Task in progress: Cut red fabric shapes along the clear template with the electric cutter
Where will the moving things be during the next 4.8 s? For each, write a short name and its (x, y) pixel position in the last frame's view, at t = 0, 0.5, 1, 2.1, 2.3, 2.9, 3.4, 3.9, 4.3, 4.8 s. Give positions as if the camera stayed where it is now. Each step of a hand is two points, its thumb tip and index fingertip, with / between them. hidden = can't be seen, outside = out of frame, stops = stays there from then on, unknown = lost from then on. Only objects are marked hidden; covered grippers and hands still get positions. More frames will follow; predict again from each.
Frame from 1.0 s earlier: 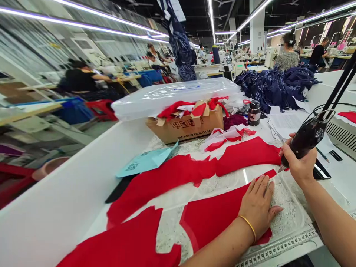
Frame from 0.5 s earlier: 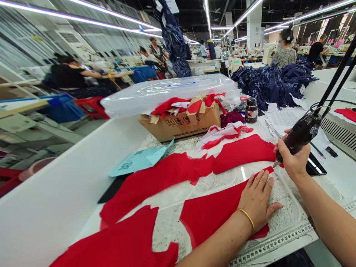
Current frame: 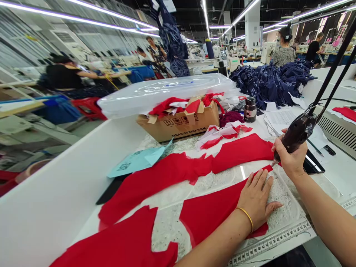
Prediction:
black electric cutter: (298, 133) (297, 133) (307, 140) (311, 180) (313, 197) (310, 201) (259, 217) (214, 219) (210, 224) (215, 224)
left hand: (282, 204)/(272, 178) (279, 199)/(273, 175) (268, 241)/(258, 201) (257, 226)/(254, 199) (256, 229)/(255, 202) (245, 227)/(252, 206) (183, 253)/(208, 227) (190, 251)/(210, 223) (192, 250)/(210, 225) (189, 252)/(210, 224)
right hand: (274, 138)/(281, 135) (273, 139)/(281, 137) (278, 145)/(287, 138) (272, 191)/(276, 184) (270, 207)/(274, 190) (268, 208)/(276, 199) (224, 232)/(232, 209) (171, 246)/(187, 214) (171, 251)/(182, 222) (174, 248)/(187, 223)

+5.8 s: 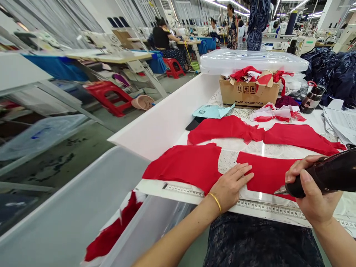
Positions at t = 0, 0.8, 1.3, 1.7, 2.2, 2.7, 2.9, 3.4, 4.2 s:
black electric cutter: (329, 174) (348, 184) (332, 163) (293, 127) (269, 117) (265, 117) (267, 125) (272, 130) (283, 146)
left hand: (235, 182)/(255, 176) (235, 180)/(254, 175) (234, 183)/(253, 176) (254, 185)/(260, 174) (262, 187)/(259, 174) (263, 188)/(259, 174) (263, 188)/(259, 174) (264, 198)/(261, 181) (251, 202)/(257, 192)
right hand: (299, 168)/(307, 162) (325, 176)/(331, 171) (313, 157)/(320, 150) (265, 129)/(272, 126) (245, 121)/(253, 118) (243, 122)/(250, 121) (241, 129)/(250, 124) (244, 135)/(252, 127) (254, 150)/(261, 142)

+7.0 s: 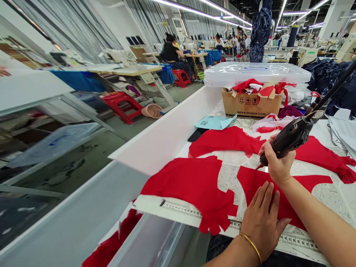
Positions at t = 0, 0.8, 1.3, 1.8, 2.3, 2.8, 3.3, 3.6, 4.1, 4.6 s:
black electric cutter: (289, 139) (325, 145) (331, 149) outside outside outside outside outside outside hidden
red fabric piece: (276, 189) (276, 189) (276, 189) (276, 189) (276, 189) (276, 189) (276, 189) (276, 189) (275, 192) (275, 206)
left hand: (292, 220)/(278, 192) (290, 219)/(279, 193) (304, 227)/(290, 196) (321, 236)/(306, 203) (320, 238)/(307, 203) (322, 237)/(310, 206) (316, 237)/(311, 205) (312, 230)/(310, 205) (249, 170)/(256, 165) (246, 198)/(248, 198)
right hand: (265, 141)/(271, 140) (296, 144)/(303, 140) (303, 146)/(309, 146) (328, 148)/(337, 145) (333, 148)/(341, 146) (337, 147)/(347, 147) (354, 143)/outside (347, 144)/outside (344, 146)/(352, 147) unknown

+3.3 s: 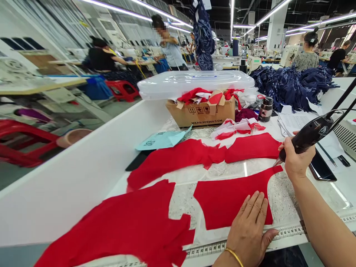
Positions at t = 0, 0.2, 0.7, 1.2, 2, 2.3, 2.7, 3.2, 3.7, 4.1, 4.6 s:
black electric cutter: (309, 135) (305, 136) (294, 138) hidden hidden hidden hidden hidden hidden hidden (298, 149)
red fabric piece: (234, 197) (234, 197) (241, 198) (232, 218) (184, 223) (116, 210) (145, 218) (160, 205) (153, 210) (145, 216) (123, 220)
left hand: (275, 229)/(269, 199) (270, 224)/(267, 200) (210, 184)/(218, 176) (203, 220)/(203, 219) (139, 232)/(140, 231) (49, 228)/(82, 221) (52, 251)/(77, 246) (108, 220)/(103, 216) (66, 238)/(80, 236) outside/(74, 245) (191, 192)/(195, 192)

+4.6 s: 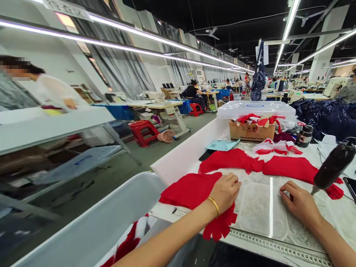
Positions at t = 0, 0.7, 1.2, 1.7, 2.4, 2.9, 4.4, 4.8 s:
red fabric piece: (289, 168) (288, 166) (277, 190) (272, 191) (274, 197) (273, 196) (281, 199) (272, 199)
left hand: (237, 186)/(238, 187) (266, 171)/(265, 169) (248, 201)/(253, 206) (268, 240)/(270, 208) (263, 246)/(265, 213) (264, 242)/(265, 208) (258, 206)/(261, 195) (249, 172)/(248, 166)
right hand: (281, 189)/(280, 193) (282, 192)/(280, 196) (286, 186)/(282, 188) (293, 196)/(286, 193) (327, 210)/(321, 207) (322, 213)/(323, 219) (337, 227)/(335, 222) (303, 213)/(301, 209)

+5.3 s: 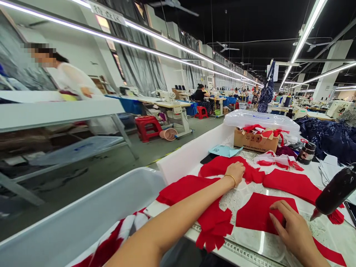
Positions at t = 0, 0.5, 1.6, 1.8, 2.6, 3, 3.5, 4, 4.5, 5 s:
sheer red fabric piece: (228, 165) (225, 164) (268, 202) (270, 208) (277, 214) (277, 214) (279, 214) (279, 213) (278, 212) (276, 211)
left hand: (247, 174)/(246, 169) (246, 172)/(246, 167) (239, 189)/(241, 188) (241, 197)/(243, 197) (241, 210)/(246, 213) (238, 212)/(244, 216) (266, 239)/(271, 217) (269, 243)/(269, 216) (271, 244)/(272, 216) outside/(297, 241)
right hand: (272, 212)/(270, 212) (256, 181)/(253, 177) (291, 215)/(287, 211) (304, 231)/(300, 223) (330, 245)/(327, 240) (331, 248)/(328, 244) (327, 246)/(324, 244) (342, 239)/(336, 239) (331, 247)/(329, 230) (319, 193)/(331, 184)

